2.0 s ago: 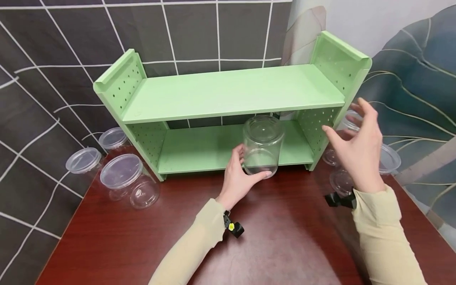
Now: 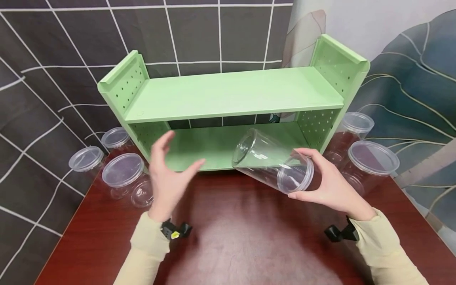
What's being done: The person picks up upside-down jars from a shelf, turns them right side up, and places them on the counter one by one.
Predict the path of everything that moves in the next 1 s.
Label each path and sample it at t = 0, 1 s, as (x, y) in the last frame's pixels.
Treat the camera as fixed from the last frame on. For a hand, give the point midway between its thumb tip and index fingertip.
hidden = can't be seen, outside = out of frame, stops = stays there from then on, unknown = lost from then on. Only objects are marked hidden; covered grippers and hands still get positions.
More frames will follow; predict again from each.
clear plastic jar with lid: (273, 162) (312, 173)
left hand: (190, 146) (134, 125)
right hand: (296, 174) (323, 167)

